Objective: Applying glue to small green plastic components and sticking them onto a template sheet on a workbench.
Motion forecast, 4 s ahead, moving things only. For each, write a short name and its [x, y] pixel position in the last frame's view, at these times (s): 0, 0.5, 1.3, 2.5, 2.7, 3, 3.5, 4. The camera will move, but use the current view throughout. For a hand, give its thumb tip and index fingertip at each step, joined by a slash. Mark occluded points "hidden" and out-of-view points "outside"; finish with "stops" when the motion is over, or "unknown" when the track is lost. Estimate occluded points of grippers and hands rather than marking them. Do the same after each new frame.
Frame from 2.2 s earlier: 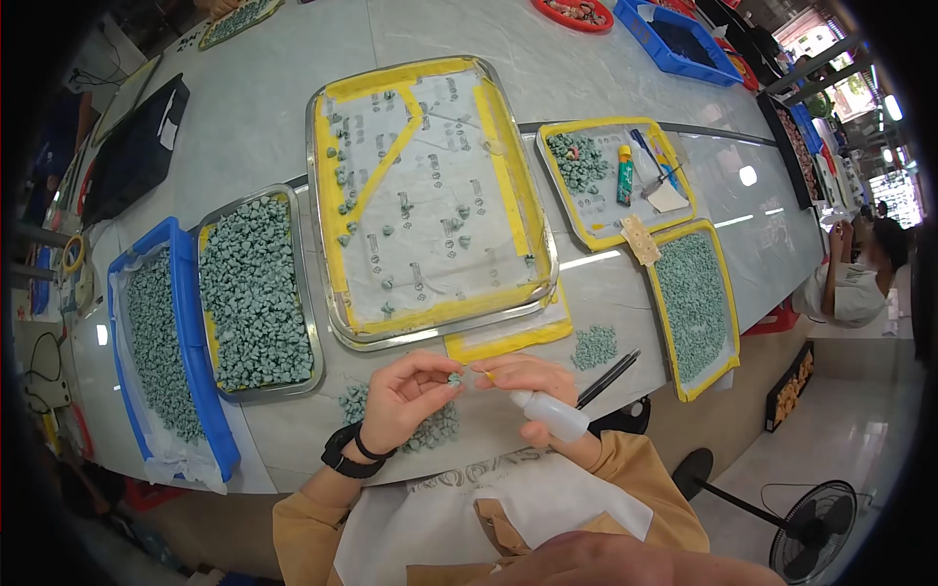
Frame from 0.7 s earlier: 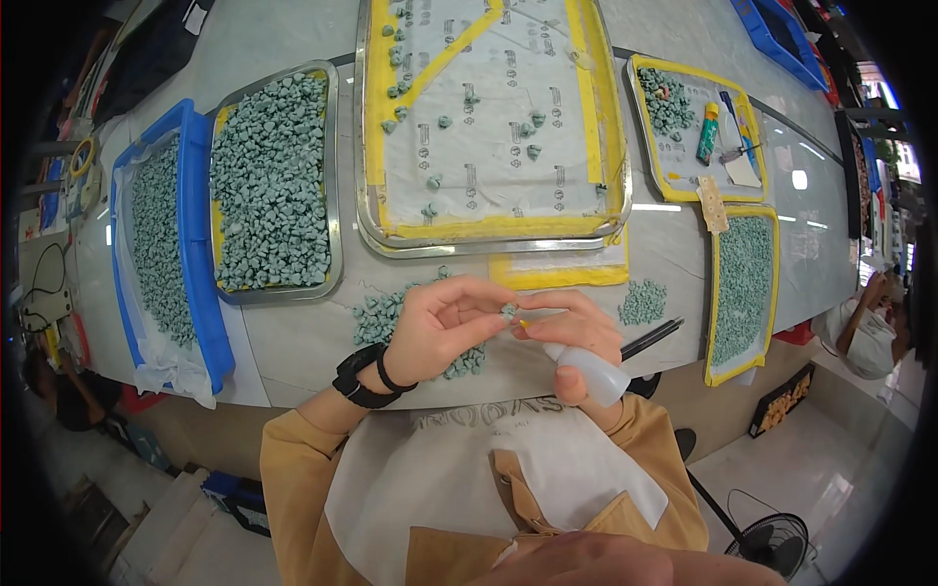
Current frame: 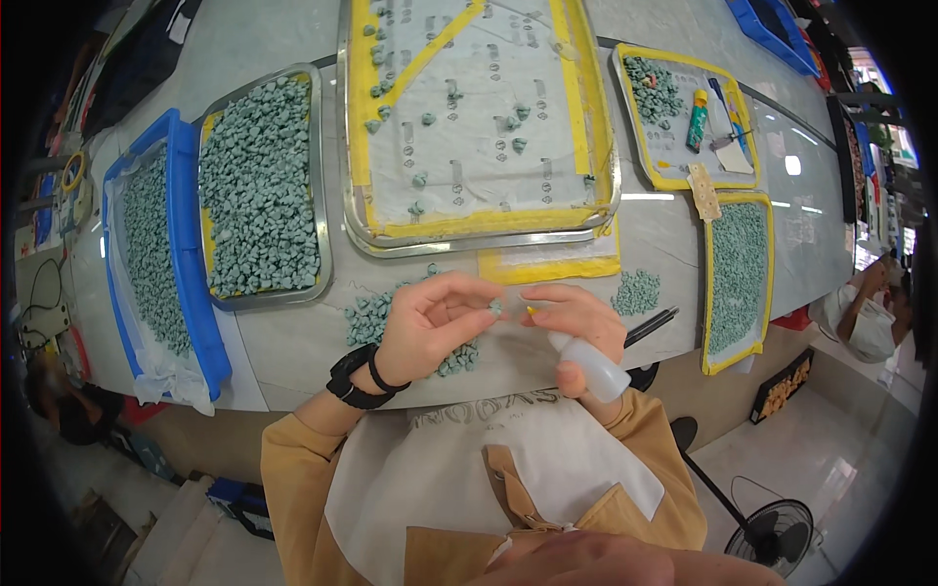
white glue bottle with yellow nozzle: [591, 366] [555, 326] stops
left hand: [482, 319]/[493, 290] [469, 321]/[479, 292] [483, 336]/[500, 309] [476, 325]/[489, 304] [475, 326]/[489, 306] [477, 326]/[493, 306] [476, 323]/[493, 309] [478, 270]/[469, 224]
right hand: [545, 353]/[536, 319] [630, 290]/[633, 280] [617, 285]/[623, 279] [517, 332]/[504, 317] [515, 332]/[503, 319] [509, 324]/[508, 311] [508, 324]/[507, 313] [562, 324]/[576, 281]

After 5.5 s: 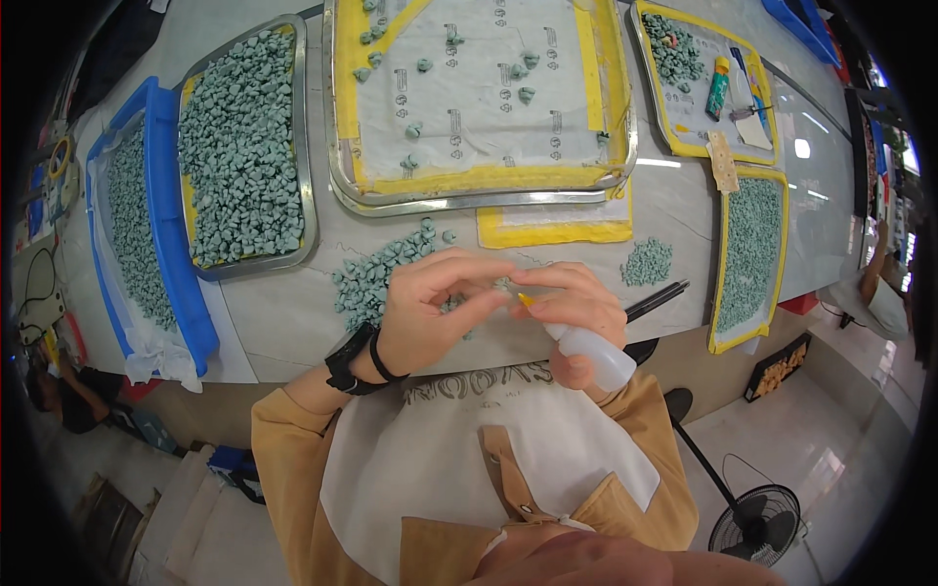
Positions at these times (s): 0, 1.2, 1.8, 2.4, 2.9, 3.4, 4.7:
white glue bottle with yellow nozzle: [591, 353] [538, 313] [538, 313] [538, 313] [538, 313] [538, 313] [544, 319]
left hand: [490, 299]/[506, 266] [480, 295]/[494, 262] [480, 291]/[494, 260] [486, 297]/[502, 270] [499, 305]/[518, 275] [495, 302]/[516, 281] [475, 337]/[488, 301]
right hand: [571, 363]/[534, 304] [605, 281]/[601, 262] [633, 279]/[638, 272] [632, 276]/[637, 269] [541, 308]/[542, 299] [532, 307]/[530, 297] [541, 345]/[537, 293]

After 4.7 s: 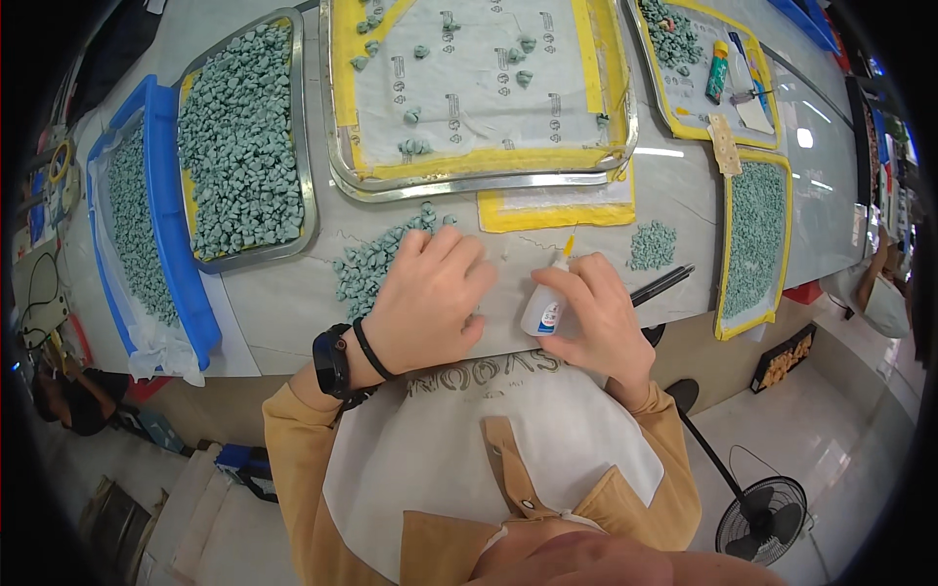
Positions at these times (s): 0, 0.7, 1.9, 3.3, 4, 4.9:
white glue bottle with yellow nozzle: [547, 303] [572, 318] [584, 336] hidden hidden hidden
small green plastic component: hidden hidden [494, 268] [477, 262] [480, 263] [500, 292]
left hand: [477, 323]/[490, 285] [459, 299]/[474, 287] [480, 284]/[493, 253] [464, 279]/[474, 245] [470, 281]/[480, 245] [483, 304]/[503, 269]
right hand: [545, 331]/[539, 277] [529, 305]/[553, 285] [566, 349]/[529, 290] [518, 272]/[513, 260] [517, 268]/[517, 260] [519, 283]/[520, 270]

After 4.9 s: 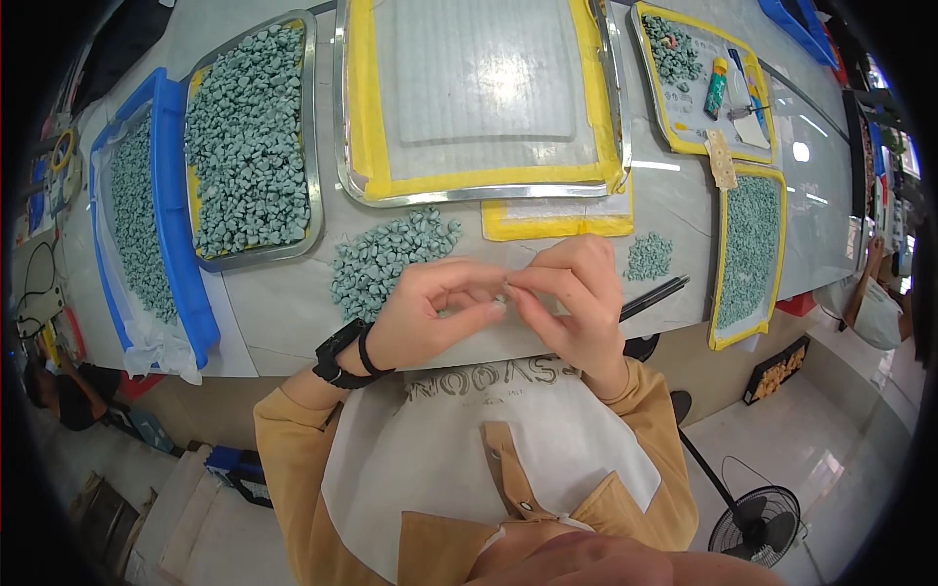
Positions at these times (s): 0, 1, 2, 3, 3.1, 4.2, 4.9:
white glue bottle with yellow nozzle: hidden hidden hidden hidden hidden [576, 320] [591, 346]
small green plastic component: [501, 299] [489, 277] [496, 286] [497, 289] [489, 236] hidden hidden
left hand: [485, 310]/[504, 276] [479, 300]/[497, 268] [478, 293]/[496, 272] [479, 302]/[497, 274] [481, 276]/[490, 232] [449, 256]/[465, 232] [476, 291]/[493, 261]
right hand: [520, 290]/[523, 278] [509, 299]/[525, 289] [510, 296]/[511, 283] [516, 297]/[519, 288] [520, 299]/[525, 287] [518, 313]/[554, 274] [579, 367]/[529, 303]

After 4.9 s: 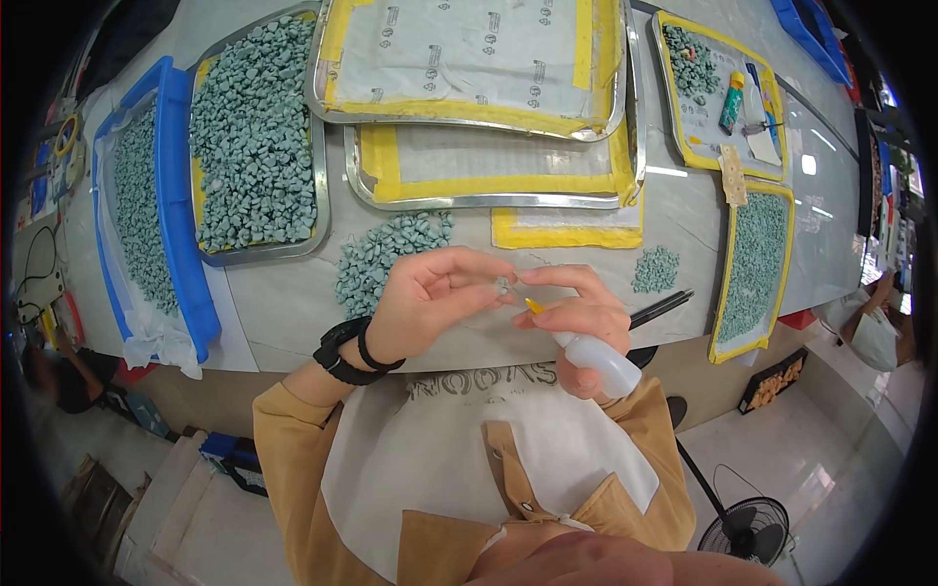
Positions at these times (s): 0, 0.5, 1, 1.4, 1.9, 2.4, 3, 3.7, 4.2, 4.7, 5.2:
white glue bottle with yellow nozzle: [598, 362] [593, 357] [606, 365] [569, 304] stops
small green plastic component: [503, 284] [505, 285] [499, 285] [500, 287] [504, 288] [510, 307] [515, 312] [512, 334] [500, 287] [511, 300] [506, 295]
left hand: [484, 298]/[503, 269] [492, 302]/[511, 271] [482, 298]/[503, 270] [482, 299]/[503, 270] [485, 298]/[507, 270] [496, 320]/[517, 288] [499, 325]/[523, 290] [499, 342]/[523, 311] [488, 302]/[501, 272] [495, 312]/[513, 284] [481, 306]/[494, 282]
right hand: [586, 383]/[538, 315] [571, 360]/[534, 313] [564, 362]/[557, 317] [637, 269]/[638, 249] [657, 259]/[663, 255] [655, 259]/[661, 256] [663, 243]/[669, 231] [533, 309]/[537, 300] [530, 311]/[541, 300] [523, 305]/[530, 300] [526, 302]/[533, 293]

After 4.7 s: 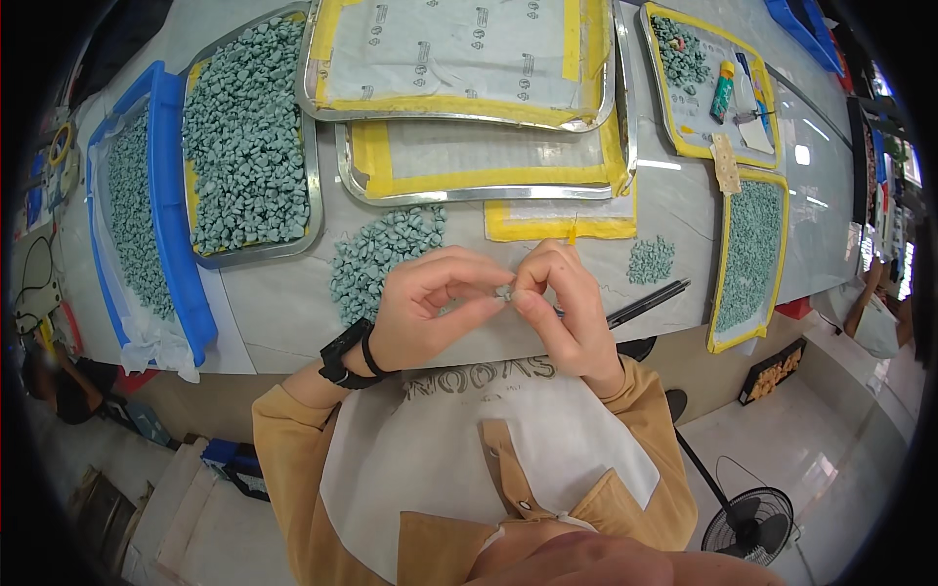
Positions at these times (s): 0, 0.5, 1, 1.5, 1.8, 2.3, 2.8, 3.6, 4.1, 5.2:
small green plastic component: [504, 293] [499, 289] [502, 308] [502, 336] [507, 319] [494, 324] [492, 317] [495, 308] [477, 288] hidden
tan piece of sandpaper: [725, 164] [725, 164] [725, 164] [725, 164] [725, 164] [725, 164] [725, 164] [725, 164] [723, 174] [552, 236]
left hand: [489, 306]/[506, 277] [475, 300]/[487, 276] [484, 316]/[487, 220] [456, 299]/[522, 257] [477, 328]/[514, 260] [474, 328]/[501, 310] [471, 319]/[505, 310] [479, 308]/[501, 297] [465, 289]/[488, 286] [466, 306]/[457, 273]
right hand: [517, 298]/[524, 293] [519, 295]/[526, 285] [514, 313]/[503, 284] [510, 340]/[495, 316] [511, 325]/[507, 308] [505, 324]/[499, 297] [499, 326]/[503, 299] [506, 314]/[509, 286] [735, 203]/[740, 182] [569, 261]/[546, 243]

